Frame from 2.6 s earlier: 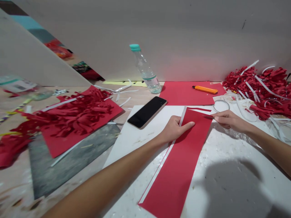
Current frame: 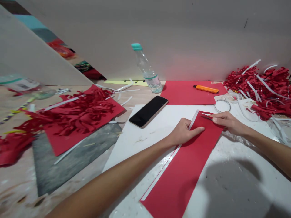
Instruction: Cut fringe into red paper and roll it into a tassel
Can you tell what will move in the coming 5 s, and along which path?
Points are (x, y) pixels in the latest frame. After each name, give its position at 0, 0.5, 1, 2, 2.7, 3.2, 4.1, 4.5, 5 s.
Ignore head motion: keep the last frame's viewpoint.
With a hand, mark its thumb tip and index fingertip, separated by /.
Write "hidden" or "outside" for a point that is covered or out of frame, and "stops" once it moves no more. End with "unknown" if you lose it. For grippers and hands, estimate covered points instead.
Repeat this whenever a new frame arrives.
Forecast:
long red paper strip with white taped edge: (185, 159) (186, 159) (186, 159) (182, 154) (182, 155) (182, 155) (183, 157) stops
small metal scissors: (211, 118) (211, 118) (210, 118) (214, 112) (214, 117) (214, 117) (214, 118) stops
left hand: (206, 128)/(196, 136) (206, 129)/(198, 137) (206, 129)/(196, 137) (195, 118)/(191, 124) (197, 120)/(192, 126) (196, 120)/(192, 125) (198, 122)/(191, 130) (199, 123)/(192, 131) (201, 124)/(193, 133)
right hand: (211, 120)/(210, 128) (211, 120)/(209, 128) (211, 121)/(208, 128) (219, 114)/(212, 116) (215, 118)/(208, 121) (215, 118)/(207, 119) (214, 119)/(214, 127) (214, 120)/(220, 127) (213, 120)/(221, 128)

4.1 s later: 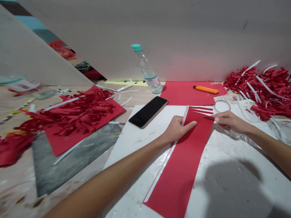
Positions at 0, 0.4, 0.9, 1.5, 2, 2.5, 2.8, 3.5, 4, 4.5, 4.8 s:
left hand: (198, 123)/(191, 131) (198, 124)/(191, 132) (201, 125)/(193, 133) (201, 125)/(195, 133) (201, 125)/(197, 131) (201, 125)/(196, 131) (201, 125)/(195, 133) (203, 127)/(198, 133) (205, 128)/(196, 136) stops
right hand: (214, 120)/(214, 127) (213, 120)/(219, 127) (213, 120)/(220, 129) (212, 121)/(219, 129) (212, 121)/(216, 129) (212, 121)/(217, 129) (212, 121)/(220, 128) (211, 122)/(204, 124) (210, 122)/(202, 124) (210, 122)/(203, 126) (209, 122)/(200, 124)

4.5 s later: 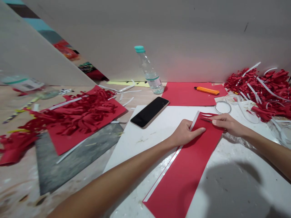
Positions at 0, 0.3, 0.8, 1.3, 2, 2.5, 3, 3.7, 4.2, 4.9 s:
small metal scissors: (211, 121) (210, 121) (210, 121) (210, 121) (216, 117) (214, 120) stops
left hand: (206, 129)/(198, 137) (207, 129)/(197, 137) (207, 130)/(194, 137) (206, 129)/(195, 137) (196, 120)/(193, 125) stops
right hand: (211, 123)/(204, 127) (210, 123)/(202, 125) (210, 123)/(206, 128) (210, 122)/(205, 128) (218, 117)/(211, 119) (215, 120)/(208, 124) (215, 120)/(207, 123) (215, 121)/(207, 122) (215, 121)/(207, 122) (215, 121)/(210, 126)

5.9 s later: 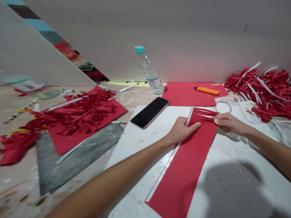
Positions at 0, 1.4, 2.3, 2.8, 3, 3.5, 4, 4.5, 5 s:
left hand: (202, 124)/(199, 129) (205, 126)/(202, 132) (206, 128)/(202, 134) (206, 128)/(202, 134) (206, 128)/(201, 135) (201, 124)/(198, 128) (197, 120)/(194, 126) stops
right hand: (213, 121)/(223, 127) (209, 123)/(215, 131) (208, 124)/(211, 131) (208, 124)/(212, 131) (208, 124)/(211, 132) (214, 122)/(217, 129) (215, 122)/(211, 128) (215, 123)/(212, 130) (214, 123)/(221, 129)

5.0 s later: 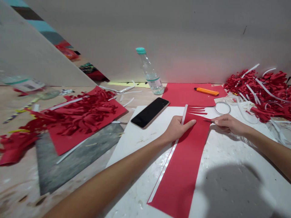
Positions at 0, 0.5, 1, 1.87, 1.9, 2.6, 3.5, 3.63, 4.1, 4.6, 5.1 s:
left hand: (197, 121)/(194, 127) (198, 122)/(195, 128) (199, 123)/(196, 128) (202, 125)/(198, 132) (202, 125)/(198, 132) (205, 126)/(200, 133) (205, 127)/(200, 135) (205, 127)/(198, 135) (200, 123)/(197, 129) (196, 118)/(193, 126) (198, 118)/(195, 125)
right hand: (214, 123)/(221, 129) (212, 122)/(222, 128) (211, 123)/(223, 128) (210, 123)/(221, 128) (210, 123)/(221, 128) (209, 123)/(216, 130) (208, 123)/(211, 131) (208, 123)/(210, 131) (213, 121)/(223, 127) (216, 119)/(212, 125) (214, 122)/(219, 129)

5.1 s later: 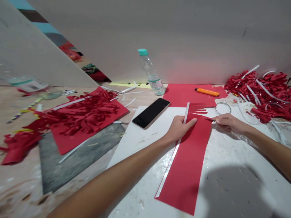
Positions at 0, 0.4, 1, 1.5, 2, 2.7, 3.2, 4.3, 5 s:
long red paper strip with white taped edge: (187, 154) (187, 154) (187, 154) (187, 155) (189, 155) (190, 155) (191, 156) (191, 157) (190, 148)
left hand: (198, 119)/(195, 125) (198, 119)/(194, 127) (198, 119)/(195, 126) (200, 121)/(196, 128) (200, 123)/(193, 131) (203, 125)/(197, 133) (205, 127)/(199, 135) (206, 128)/(198, 136) (196, 117)/(195, 123)
right hand: (215, 122)/(219, 129) (215, 122)/(214, 129) (215, 122)/(221, 129) (212, 122)/(222, 127) (213, 121)/(224, 127) (212, 122)/(220, 129) (210, 123)/(215, 131) (209, 124)/(215, 132) (217, 118)/(213, 123)

